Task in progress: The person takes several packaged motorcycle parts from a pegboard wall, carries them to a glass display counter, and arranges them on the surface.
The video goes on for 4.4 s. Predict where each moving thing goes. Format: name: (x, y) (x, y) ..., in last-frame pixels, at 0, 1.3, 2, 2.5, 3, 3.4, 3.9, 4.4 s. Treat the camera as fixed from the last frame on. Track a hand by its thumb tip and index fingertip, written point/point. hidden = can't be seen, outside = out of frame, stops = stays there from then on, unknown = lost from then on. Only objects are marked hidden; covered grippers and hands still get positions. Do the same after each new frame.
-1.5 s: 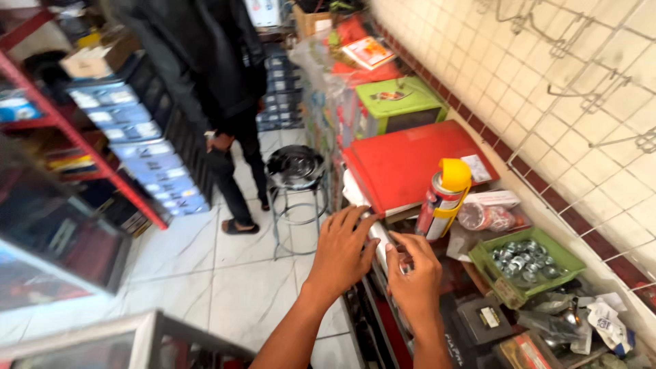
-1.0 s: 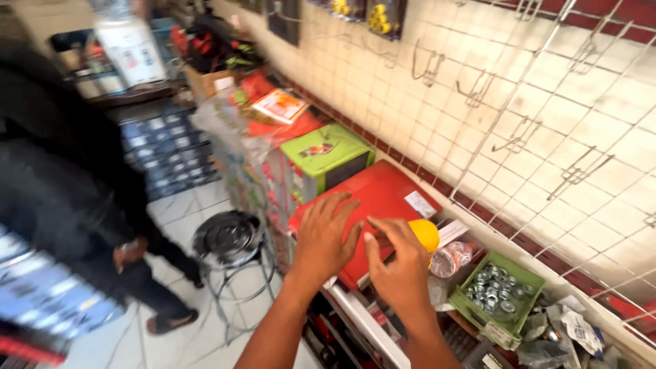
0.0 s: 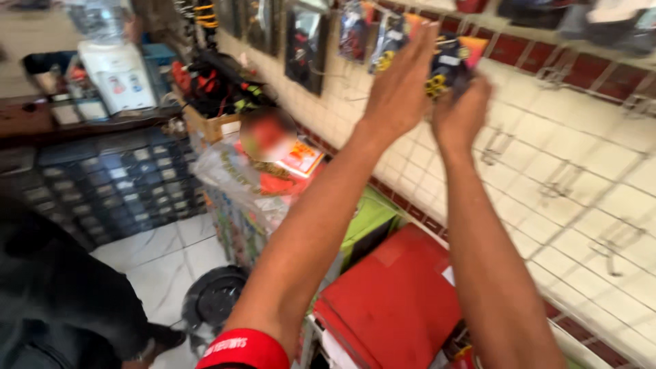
blister pack of yellow rollers: (449, 70) (407, 80) (227, 358) outside hidden hidden hidden hidden
left hand: (425, 87)/(430, 22) (394, 86)/(360, 39) outside/(223, 354) outside unknown
right hand: (448, 89)/(470, 68) (426, 85)/(437, 104) (259, 341)/(272, 324) outside unknown

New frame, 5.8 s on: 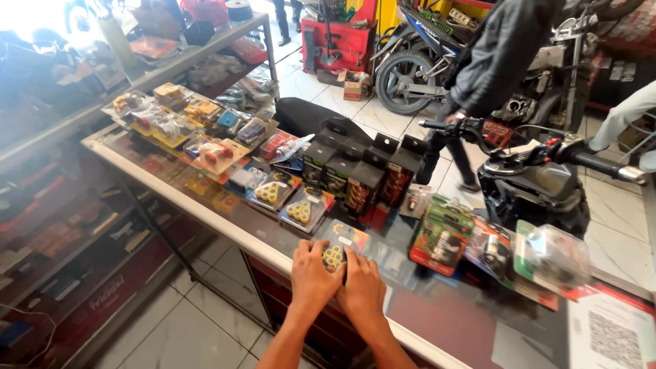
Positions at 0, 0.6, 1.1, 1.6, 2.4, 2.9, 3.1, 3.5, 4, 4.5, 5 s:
blister pack of yellow rollers: (341, 247) (343, 232) (338, 228) (339, 229) (340, 225) (336, 227) (337, 228) (335, 232) (324, 245) hidden hidden
left hand: (343, 264)/(327, 241) (317, 227)/(316, 213) (317, 235)/(321, 215) (317, 234)/(321, 216) (317, 232)/(320, 217) (316, 236)/(320, 220) (317, 237)/(320, 222) (313, 239)/(317, 222) (370, 318)/(385, 300) outside outside
right hand: (331, 270)/(346, 250) (335, 251)/(357, 232) (336, 246)/(355, 229) (336, 246)/(356, 229) (337, 243)/(355, 227) (335, 245)/(349, 229) (335, 246)/(350, 231) (331, 249)/(350, 233) (379, 328)/(391, 308) outside outside

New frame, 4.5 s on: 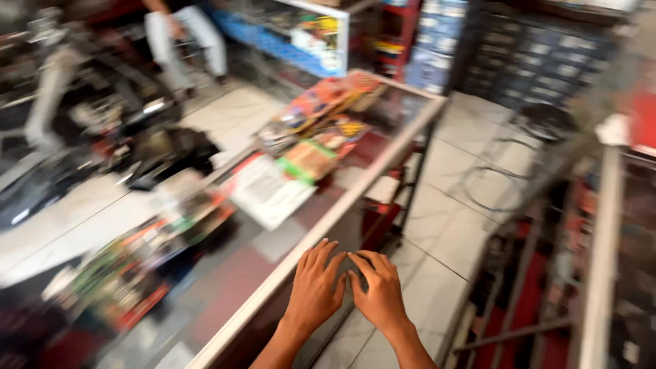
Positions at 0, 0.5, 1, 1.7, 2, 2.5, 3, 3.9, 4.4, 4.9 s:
left hand: (340, 277)/(342, 254) (449, 229)/(459, 212) (516, 163)/(526, 149) (630, 77)/(649, 61) outside outside outside outside outside outside
right hand: (352, 274)/(350, 253) (458, 231)/(464, 216) (525, 163)/(535, 153) (652, 70)/outside outside outside outside outside outside outside

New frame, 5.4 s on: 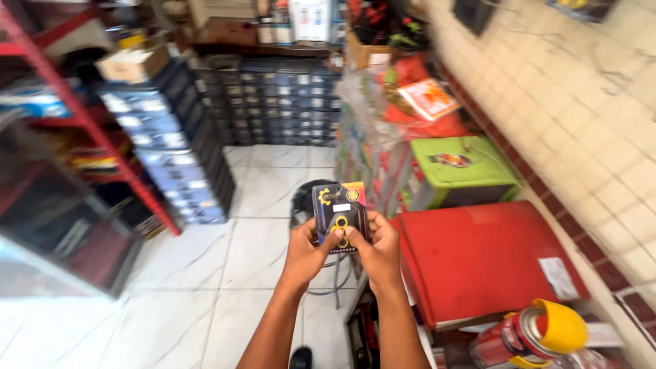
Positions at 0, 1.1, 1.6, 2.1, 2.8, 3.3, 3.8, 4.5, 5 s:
blister pack of yellow rollers: (340, 217) outside hidden hidden hidden hidden hidden hidden hidden
left hand: (342, 231)/(343, 225) outside unknown
right hand: (349, 228)/(352, 216) outside outside unknown

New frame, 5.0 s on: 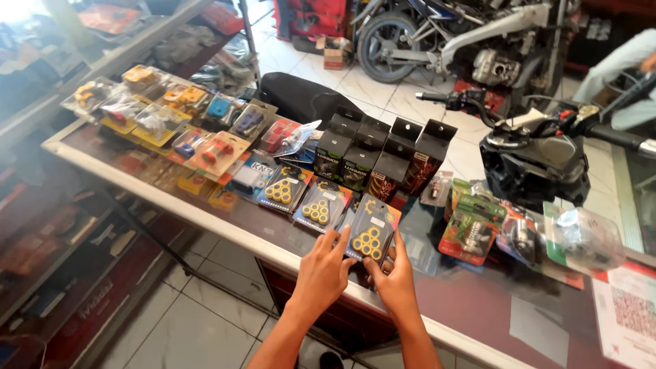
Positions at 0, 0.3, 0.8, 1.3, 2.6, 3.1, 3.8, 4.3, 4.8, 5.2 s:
blister pack of yellow rollers: (371, 233) (368, 227) (365, 233) (367, 235) (360, 231) (359, 227) (319, 227) hidden hidden hidden
left hand: (354, 261)/(347, 227) (351, 255)/(345, 223) (335, 249)/(340, 218) (332, 248)/(340, 229) (330, 238)/(327, 216) (335, 247)/(336, 226) (406, 313)/(418, 292) outside outside outside
right hand: (367, 259)/(394, 226) (367, 256)/(392, 228) (365, 258)/(382, 238) (351, 260)/(385, 232) (348, 257)/(375, 232) (348, 255)/(374, 229) (420, 324)/(437, 304) outside outside outside

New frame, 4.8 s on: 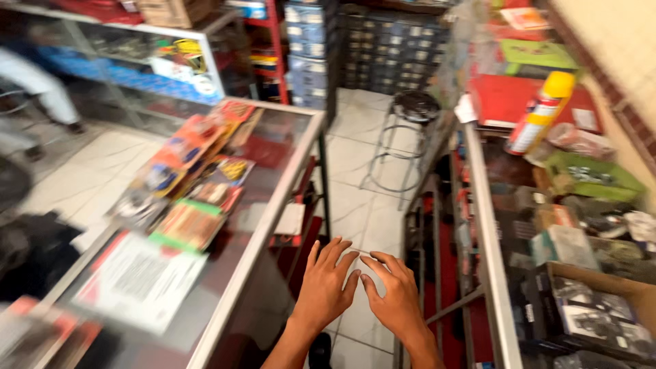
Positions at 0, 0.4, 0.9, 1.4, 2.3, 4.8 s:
left hand: (354, 273)/(355, 254) (377, 214)/(379, 198) (396, 162)/(399, 149) (436, 109)/(440, 99) (496, 39)/(505, 24) outside
right hand: (364, 277)/(363, 257) (385, 217)/(387, 203) (406, 161)/(411, 151) (447, 102)/(451, 95) (509, 24)/(515, 19) outside

